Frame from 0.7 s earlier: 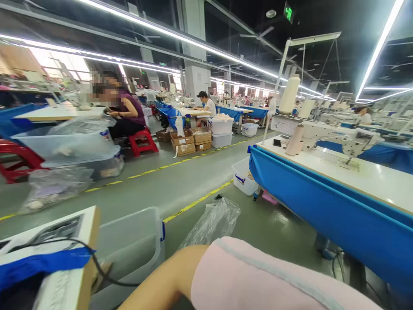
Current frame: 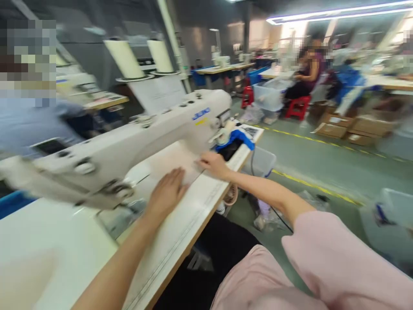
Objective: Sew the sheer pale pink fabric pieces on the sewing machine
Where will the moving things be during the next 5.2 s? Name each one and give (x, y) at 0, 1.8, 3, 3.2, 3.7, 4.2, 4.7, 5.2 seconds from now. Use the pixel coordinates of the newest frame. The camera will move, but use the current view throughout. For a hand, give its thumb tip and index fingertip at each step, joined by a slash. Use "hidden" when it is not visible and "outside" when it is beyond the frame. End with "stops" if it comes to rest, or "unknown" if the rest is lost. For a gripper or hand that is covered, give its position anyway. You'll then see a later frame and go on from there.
sheer pale pink fabric piece: (177, 164) (139, 228) (106, 269) (110, 264) (121, 257) (123, 238) (122, 235) (116, 239)
right hand: (193, 165)/(192, 158) (166, 219)/(167, 217) (119, 250)/(131, 246) (117, 245)/(131, 241) (129, 238)/(138, 234) (132, 226)/(135, 224) (134, 227)/(133, 228) (135, 228)/(130, 231)

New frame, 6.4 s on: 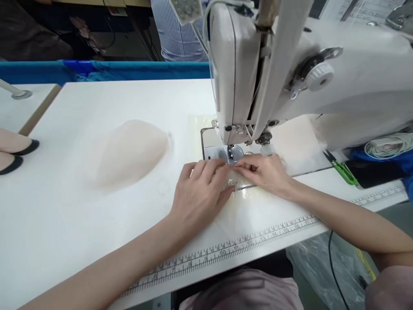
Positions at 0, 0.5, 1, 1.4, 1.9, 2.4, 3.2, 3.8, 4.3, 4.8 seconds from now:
sheer pale pink fabric piece: (237, 183) (237, 176) (237, 174) (236, 173) (236, 172) (237, 171) (240, 172) (240, 182) (234, 177) (233, 172)
left hand: (230, 181)/(230, 168) (236, 186)/(238, 170) (238, 185)/(238, 165) (238, 183)/(237, 164) (238, 182)/(237, 164) (235, 181)/(235, 164) (226, 173)/(233, 169) (235, 183)/(233, 191) (225, 199)/(238, 186) (224, 190)/(236, 178)
right hand: (237, 167)/(235, 170) (242, 167)/(237, 161) (242, 164)/(240, 158) (242, 163)/(240, 158) (243, 162)/(240, 156) (248, 165)/(245, 163) (251, 171)/(245, 171) (251, 178)/(245, 182) (250, 182)/(245, 187) (253, 174)/(244, 179)

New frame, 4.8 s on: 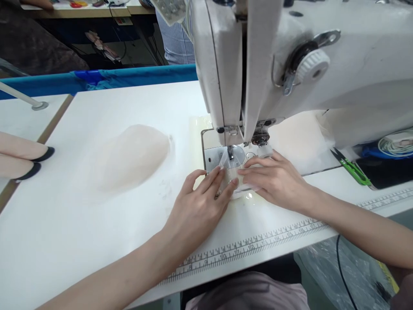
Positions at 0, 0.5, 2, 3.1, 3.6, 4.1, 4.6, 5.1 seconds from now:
left hand: (224, 193)/(237, 181) (225, 177)/(235, 166) (228, 183)/(239, 174) (227, 176)/(234, 169) (226, 172)/(234, 164) (227, 172)/(232, 160) (224, 172)/(226, 170) (233, 184)/(236, 169)
right hand: (253, 176)/(245, 182) (246, 164)/(240, 167) (245, 173)/(240, 176) (250, 166)/(237, 165) (249, 163)/(235, 161) (250, 162)/(236, 157) (249, 173)/(237, 170) (248, 168)/(241, 166)

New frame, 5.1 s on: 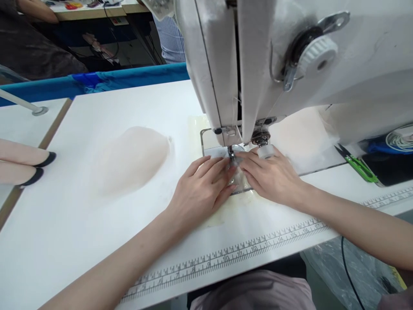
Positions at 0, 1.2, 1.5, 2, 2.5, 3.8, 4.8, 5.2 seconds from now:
sheer pale pink fabric piece: (236, 172) (234, 171) (234, 174) (235, 173) (234, 171) (232, 167) stops
left hand: (234, 185)/(237, 170) (242, 204)/(237, 178) (226, 189)/(231, 185) (231, 193)/(236, 179) (230, 192)/(235, 177) (230, 188)/(237, 174) (234, 184)/(231, 165) (233, 177)/(227, 156)
right hand: (249, 168)/(241, 166) (249, 171)/(240, 171) (240, 205)/(239, 175) (245, 181)/(242, 185) (246, 180)/(242, 184) (242, 177)/(239, 174) (250, 164)/(237, 162) (250, 162)/(238, 159)

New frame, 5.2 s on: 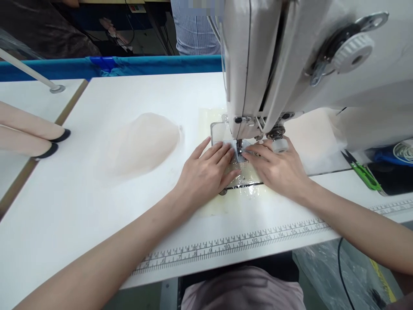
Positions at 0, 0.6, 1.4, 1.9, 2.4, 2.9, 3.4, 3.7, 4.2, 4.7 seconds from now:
sheer pale pink fabric piece: (239, 158) (233, 161) (227, 171) (231, 168) (241, 175) (235, 176) (239, 180) (237, 186) (238, 190) (237, 192)
left hand: (240, 171)/(235, 150) (241, 186)/(240, 171) (218, 152)/(213, 158) (220, 150)/(214, 153) (231, 166)/(230, 163) (246, 191)/(233, 163) (235, 180)/(229, 176) (239, 182)/(238, 187) (234, 178)/(238, 176) (235, 178)/(238, 174)
right hand: (257, 157)/(246, 155) (265, 160)/(247, 156) (241, 185)/(236, 158) (250, 177)/(244, 160) (261, 174)/(250, 155) (235, 173)/(257, 182) (246, 168)/(247, 173) (243, 175)/(244, 178) (244, 180)/(240, 175) (245, 181)/(242, 178)

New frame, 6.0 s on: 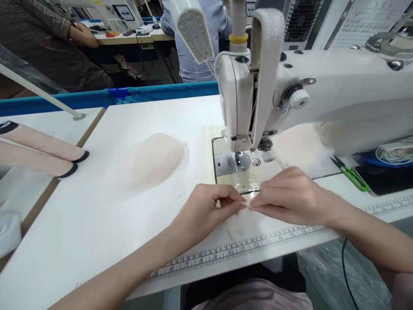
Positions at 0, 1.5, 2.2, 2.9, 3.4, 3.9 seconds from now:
sheer pale pink fabric piece: (247, 215) (246, 178) (244, 171) (244, 174) (248, 173) (244, 178)
left hand: (244, 202)/(247, 207) (238, 185)/(244, 173) (242, 184)/(243, 171) (239, 184)/(245, 173) (239, 168)/(243, 174) (239, 178)/(244, 181)
right hand: (255, 205)/(260, 213) (249, 168)/(248, 161) (249, 165)/(247, 157) (252, 187)/(252, 184) (250, 176)/(246, 169) (250, 174)/(247, 176)

